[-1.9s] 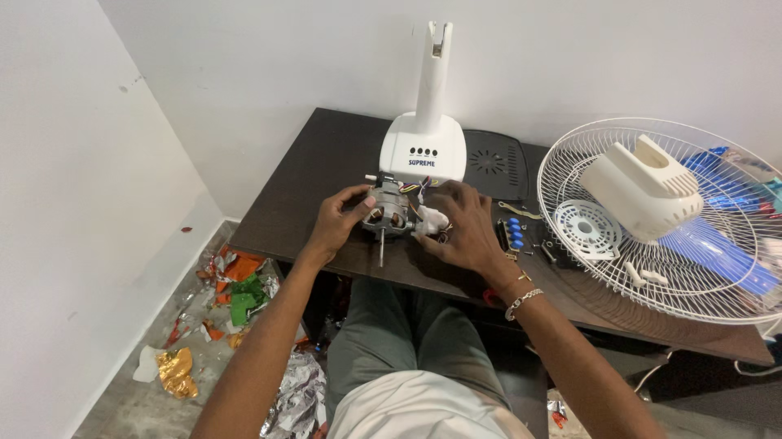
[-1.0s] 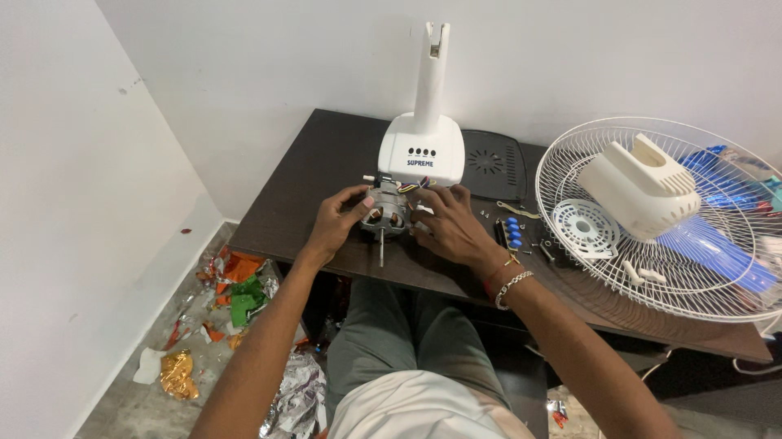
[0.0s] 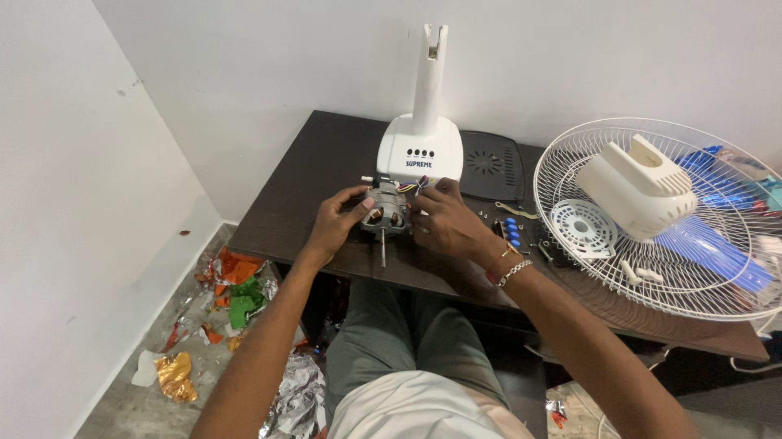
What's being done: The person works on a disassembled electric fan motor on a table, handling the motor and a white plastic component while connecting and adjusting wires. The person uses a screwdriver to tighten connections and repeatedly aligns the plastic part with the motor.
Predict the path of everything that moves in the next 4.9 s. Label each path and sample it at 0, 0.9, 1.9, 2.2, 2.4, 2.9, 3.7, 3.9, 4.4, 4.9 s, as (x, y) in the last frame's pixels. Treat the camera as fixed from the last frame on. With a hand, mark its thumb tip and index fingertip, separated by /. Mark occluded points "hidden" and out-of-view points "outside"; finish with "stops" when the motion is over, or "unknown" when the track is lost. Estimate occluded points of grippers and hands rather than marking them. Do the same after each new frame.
right hand: (416, 237)/(414, 226) (436, 229)/(441, 215) (411, 235)/(415, 221) (411, 235)/(412, 220) (416, 238)/(410, 222) (415, 236)/(417, 220) (414, 229)/(414, 211) (414, 233)/(415, 222) (413, 237)/(414, 224) (416, 240)/(416, 228)

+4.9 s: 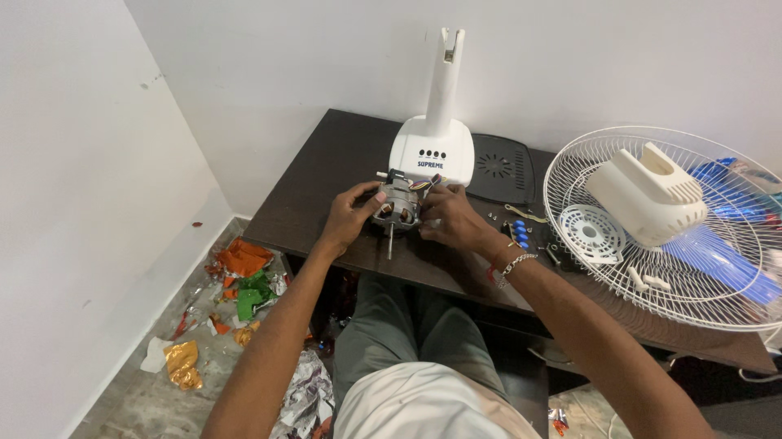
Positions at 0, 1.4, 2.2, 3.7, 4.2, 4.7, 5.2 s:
grey metal fan motor: (397, 205) (398, 205) (389, 208) (383, 211) stops
left hand: (382, 197)/(382, 188) (383, 198)/(380, 188) (372, 199)/(381, 189) (382, 212)/(362, 194) (381, 213)/(363, 194) (382, 213)/(369, 179) (376, 207)/(356, 178)
right hand: (425, 239)/(426, 227) (424, 237)/(424, 220) (427, 244)/(440, 192) (470, 229)/(473, 222) (453, 225)/(461, 213) (440, 216)/(446, 199) (424, 209)/(428, 211)

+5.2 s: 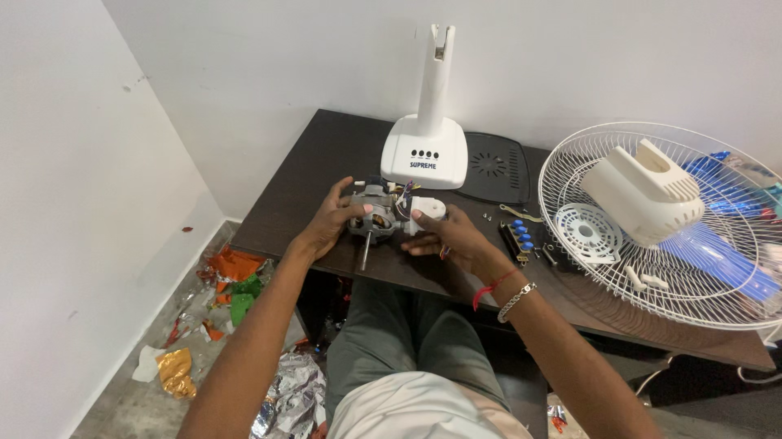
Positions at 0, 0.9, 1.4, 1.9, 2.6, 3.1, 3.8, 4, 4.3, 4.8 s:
white plastic neck joint with wires: (426, 212) (416, 186) (398, 191) (379, 194) (374, 177) (377, 176) (380, 178) (382, 180) (383, 178) (402, 184)
flat curved metal link: (522, 215) (522, 215) (522, 215) (522, 215) (522, 215) (493, 197) (454, 173) (438, 179) (434, 177) hidden
left hand: (368, 211)/(348, 181) (390, 227)/(362, 162) (387, 236)/(350, 182) (375, 246)/(360, 190) (373, 226)/(346, 182) (377, 225)/(347, 182) (377, 226)/(348, 183) (379, 231)/(350, 182) (377, 231)/(348, 183) (376, 229)/(344, 178)
right hand: (417, 212)/(421, 214) (418, 197)/(428, 187) (405, 198)/(410, 181) (387, 196)/(383, 179) (486, 170)/(490, 155) (507, 210)/(499, 200) (472, 151)/(475, 143) (467, 157)/(463, 157) (424, 177)/(430, 167) (405, 188)/(416, 165)

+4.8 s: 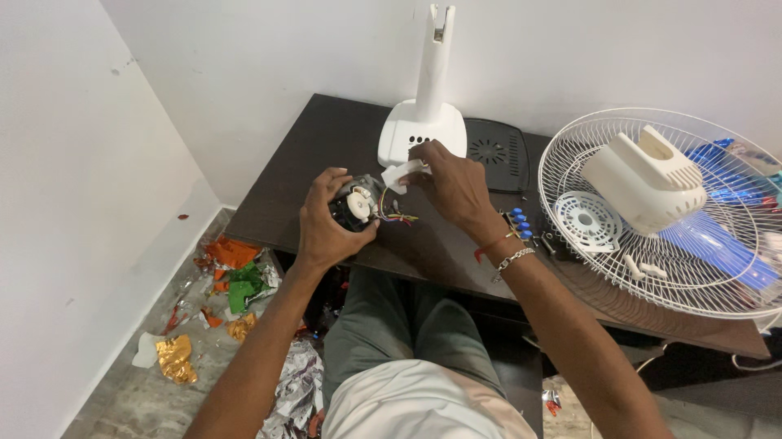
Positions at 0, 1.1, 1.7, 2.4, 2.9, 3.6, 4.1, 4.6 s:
grey metal fan motor: (358, 202) (368, 191) (368, 203) (358, 184) (356, 188) (351, 188) (356, 195) (361, 196)
white plastic neck joint with wires: (402, 174) (412, 187) (412, 194) (393, 211) (396, 209) (396, 204) (400, 214) (405, 205)
left hand: (375, 221)/(342, 169) (386, 209)/(369, 164) (371, 223)/(375, 181) (350, 212)/(370, 172) (349, 217)/(360, 175) (348, 219)/(357, 174) (349, 226)/(363, 186) (360, 231)/(361, 181)
right hand: (405, 179)/(416, 155) (434, 192)/(432, 182) (430, 200)/(437, 190) (407, 232)/(410, 222) (428, 200)/(428, 181) (441, 218)/(450, 208) (400, 193)/(404, 184) (389, 229)/(388, 180)

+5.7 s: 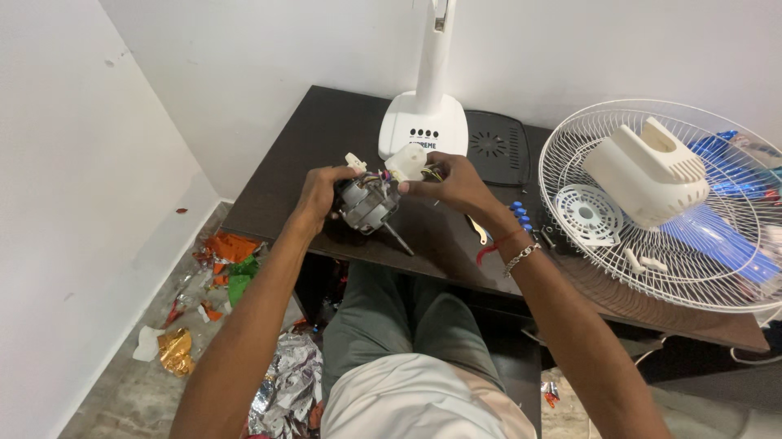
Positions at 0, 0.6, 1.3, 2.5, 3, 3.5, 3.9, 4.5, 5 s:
grey metal fan motor: (368, 202) (376, 190) (386, 185) (386, 182) (387, 182) (387, 184) (387, 185) (390, 185) (395, 185)
white plastic neck joint with wires: (407, 163) (424, 164) (431, 166) (432, 163) (434, 165) (430, 179) (423, 176) (426, 182) (428, 193)
left hand: (353, 169)/(361, 182) (378, 153)/(361, 174) (392, 157)/(362, 154) (392, 159)/(368, 160) (393, 157)/(365, 154) (394, 160)/(365, 156) (397, 160)/(364, 150) (404, 162)/(369, 151) (414, 162)/(377, 150)
right hand: (404, 184)/(414, 173) (413, 184)/(421, 172) (412, 179)/(427, 181) (413, 172)/(434, 169) (417, 179)/(441, 160) (419, 201)/(419, 175) (419, 199)/(411, 184) (423, 204)/(416, 188) (425, 214)/(424, 194)

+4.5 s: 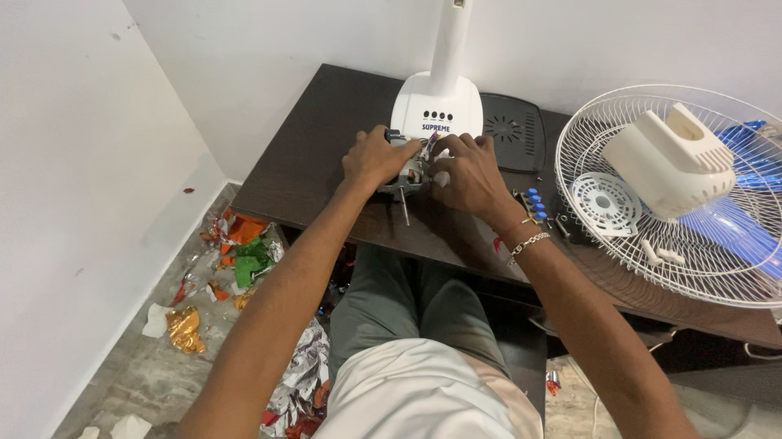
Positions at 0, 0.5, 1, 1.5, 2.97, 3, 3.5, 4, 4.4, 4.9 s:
left hand: (418, 147)/(382, 135) (429, 147)/(391, 134) (427, 150)/(392, 134) (425, 149)/(395, 133) (428, 148)/(397, 130) (428, 148)/(397, 131) (430, 147)/(396, 127) (425, 149)/(402, 133) (424, 149)/(404, 136) (424, 149)/(411, 141)

